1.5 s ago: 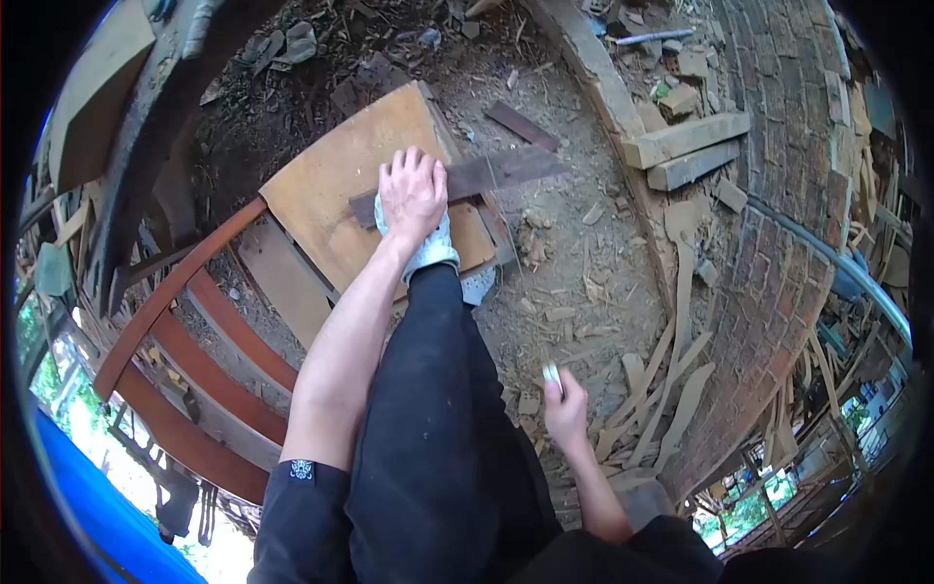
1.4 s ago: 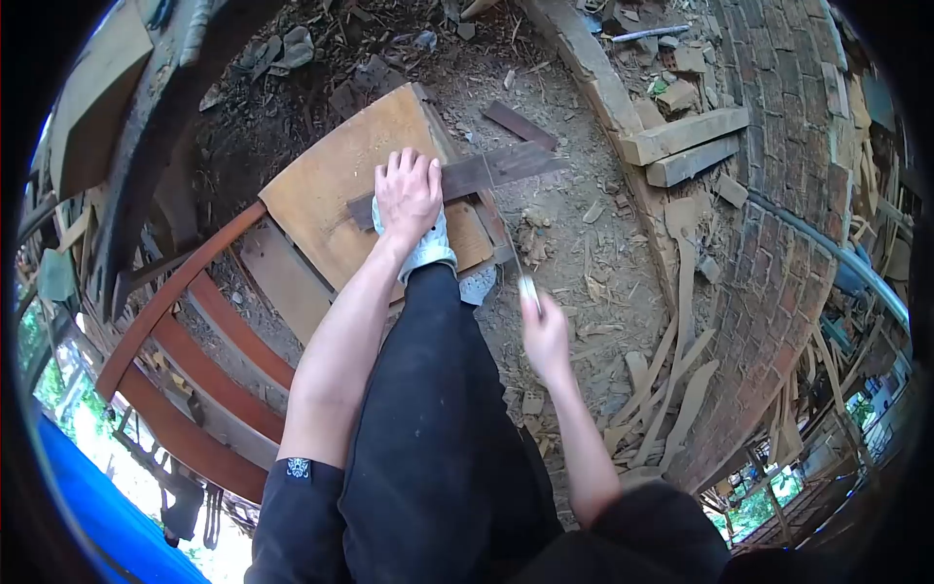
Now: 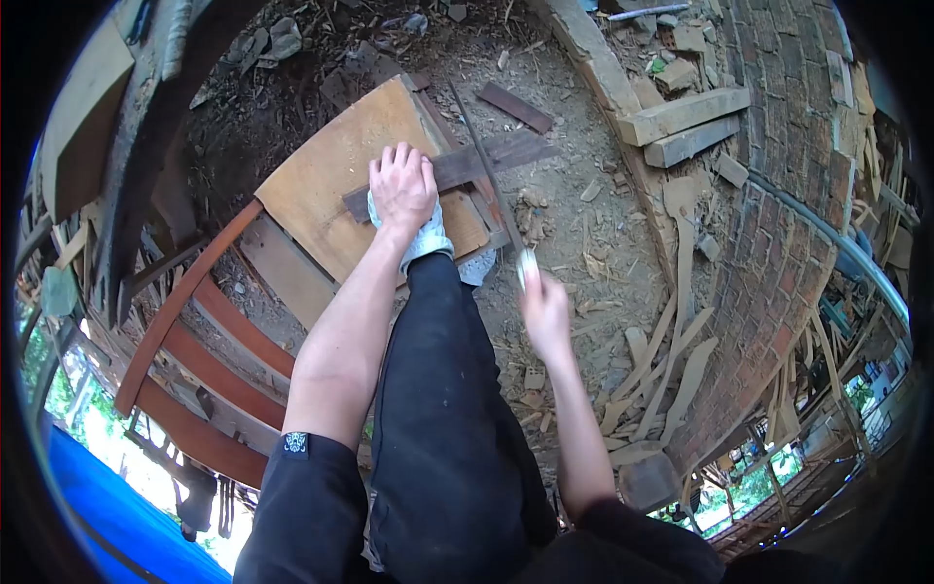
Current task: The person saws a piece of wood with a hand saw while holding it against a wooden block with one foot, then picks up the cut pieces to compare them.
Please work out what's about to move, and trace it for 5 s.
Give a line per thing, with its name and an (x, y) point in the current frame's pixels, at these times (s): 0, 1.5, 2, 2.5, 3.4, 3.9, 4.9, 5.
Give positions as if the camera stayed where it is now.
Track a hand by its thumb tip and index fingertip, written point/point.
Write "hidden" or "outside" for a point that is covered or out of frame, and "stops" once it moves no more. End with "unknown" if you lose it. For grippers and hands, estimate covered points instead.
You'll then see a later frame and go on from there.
hand saw with white and dark handle: (508, 219) (501, 230) (520, 296) (473, 215) (558, 255) (552, 258) (492, 193) (483, 176)
left hand: (426, 158)/(421, 160) (429, 163)/(423, 163) (425, 163)/(420, 165) (430, 169)/(426, 164) (466, 173)/(448, 158) (469, 187)/(448, 161) (431, 153)/(422, 157) (428, 151)/(422, 155)
right hand: (526, 266)/(523, 289) (507, 287)/(506, 301) (530, 365)/(525, 374) (490, 249)/(492, 269) (566, 314)/(550, 333) (558, 324)/(545, 339) (505, 231)/(514, 255) (494, 210)/(507, 234)

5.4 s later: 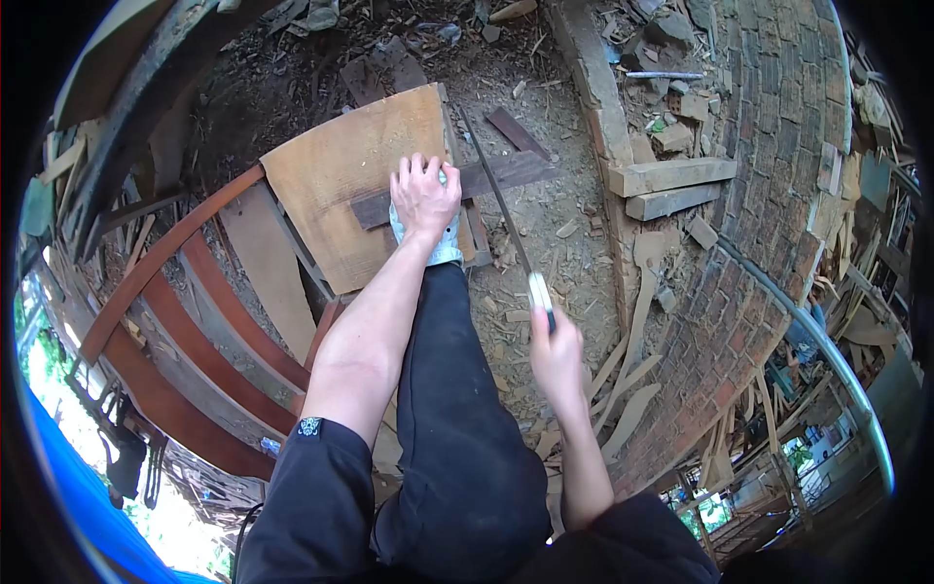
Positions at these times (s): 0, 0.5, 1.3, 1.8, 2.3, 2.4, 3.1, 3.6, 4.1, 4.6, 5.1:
hand saw with white and dark handle: (520, 248) (502, 225) (529, 292) (514, 290) (515, 267) (497, 201) (520, 318) (514, 291) (507, 244) (506, 218) (501, 179)
left hand: (446, 167)/(438, 170) (445, 166)/(437, 167) (444, 165)/(436, 167) (448, 164)/(440, 168) (448, 162)/(439, 165) (446, 164)/(439, 167) (447, 173)/(438, 175) (448, 166)/(440, 168) (447, 159)/(439, 161) (462, 190)/(455, 190) (453, 146)/(446, 148)
right hand: (538, 303)/(537, 317) (505, 266)/(512, 284) (535, 359)/(537, 368) (520, 349)/(527, 347) (518, 310)/(524, 322) (497, 223)/(503, 247) (526, 372)/(532, 383) (519, 343)/(523, 353) (512, 286)/(519, 308) (503, 237)/(506, 271) (499, 199)/(501, 235)

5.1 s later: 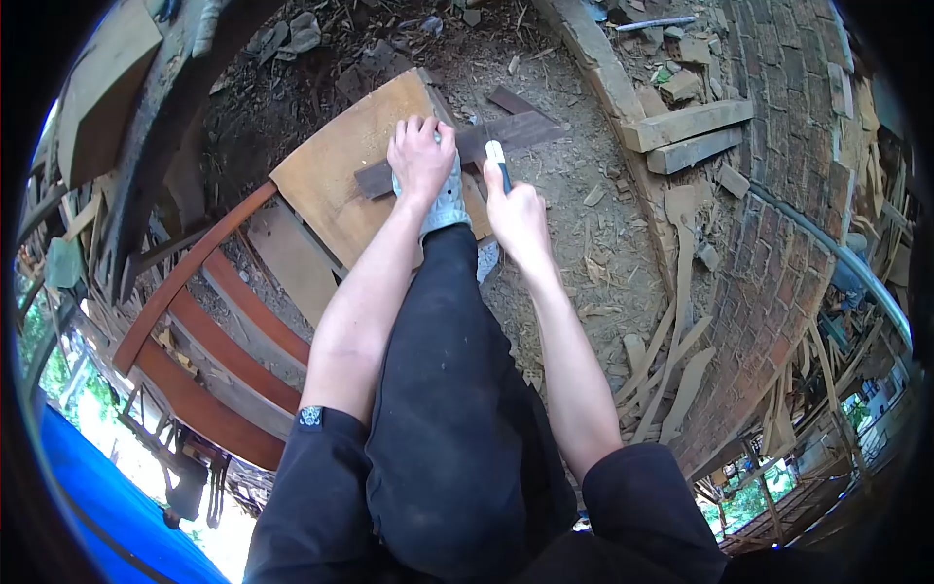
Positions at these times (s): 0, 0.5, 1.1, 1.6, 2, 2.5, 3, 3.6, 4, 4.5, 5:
hand saw with white and dark handle: (490, 145) (512, 181) (500, 155) (508, 176) (498, 150) (491, 144) (495, 143) (491, 142) (538, 240) (546, 227) (543, 252)
right hand: (490, 163)/(505, 201) (529, 227)/(536, 246) (512, 195)/(521, 219) (521, 216)/(528, 241) (505, 171)/(512, 205) (496, 166)/(506, 197) (497, 172)/(509, 209) (492, 158)/(505, 196) (564, 313)/(563, 331) (575, 279)/(567, 322) (568, 342)/(567, 357)

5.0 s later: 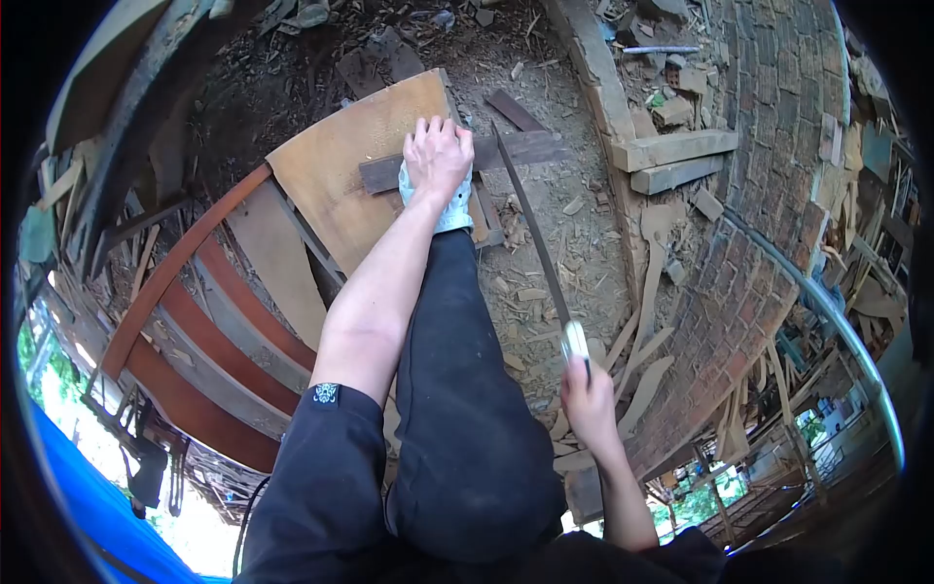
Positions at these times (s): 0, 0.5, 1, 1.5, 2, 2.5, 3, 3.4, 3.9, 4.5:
hand saw with white and dark handle: (549, 270) (544, 283) (536, 268) (532, 237) (529, 221) (516, 188) (507, 168) (502, 271) (532, 293) (526, 254)
right hand: (567, 354)/(561, 366) (555, 362)/(553, 366) (548, 346)/(543, 353) (541, 300)/(539, 311) (534, 266)/(529, 286) (521, 226)/(517, 255) (504, 192)/(501, 215) (498, 328)/(502, 334) (540, 370)/(537, 373) (530, 325)/(533, 337)

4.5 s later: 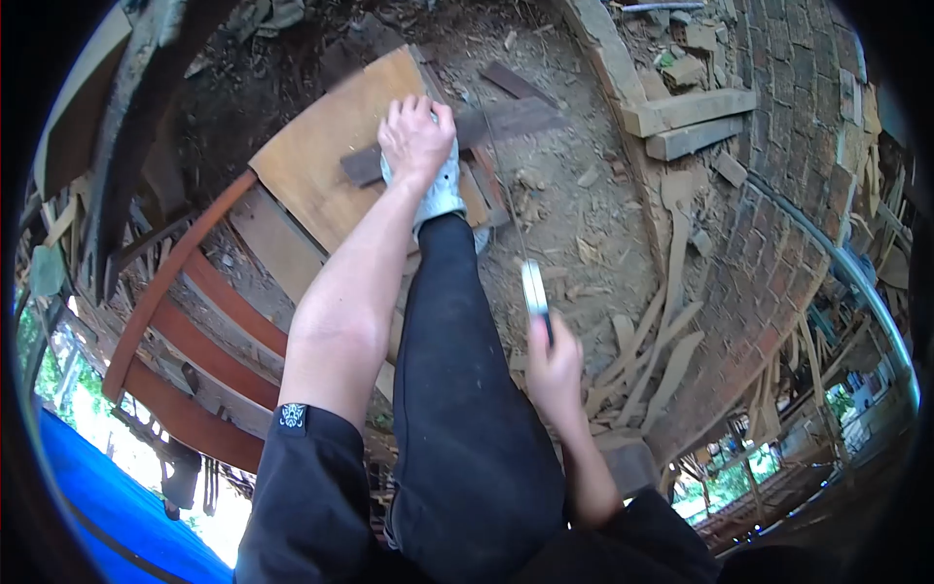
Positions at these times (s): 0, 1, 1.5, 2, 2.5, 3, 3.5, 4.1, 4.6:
hand saw with white and dark handle: (520, 237) (501, 170) (486, 123) (485, 125) (542, 245) (546, 273) (490, 135) (493, 140) (487, 124)
right hand: (527, 319)/(535, 330) (509, 222)/(513, 237) (491, 144)/(501, 188) (496, 152)/(503, 190) (578, 335)/(572, 363) (572, 350)/(566, 361) (497, 167)/(505, 199) (499, 169)/(506, 201) (496, 147)/(502, 186)

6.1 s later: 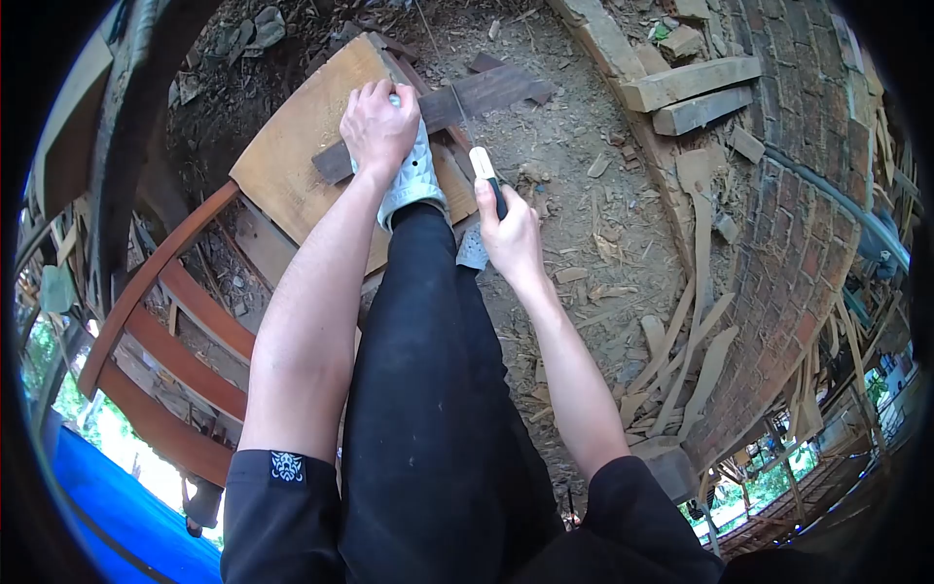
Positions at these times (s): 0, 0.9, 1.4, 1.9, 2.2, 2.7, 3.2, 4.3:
hand saw with white and dark handle: (470, 139) (454, 111) (450, 102) (453, 120) (521, 277) (514, 257) (520, 267) (465, 122)
right hand: (478, 182)/(490, 205) (466, 141)/(486, 182) (453, 129)/(481, 174) (464, 160)/(480, 200) (545, 396)/(549, 403) (532, 365)/(536, 365) (529, 371)/(533, 367) (469, 169)/(484, 200)

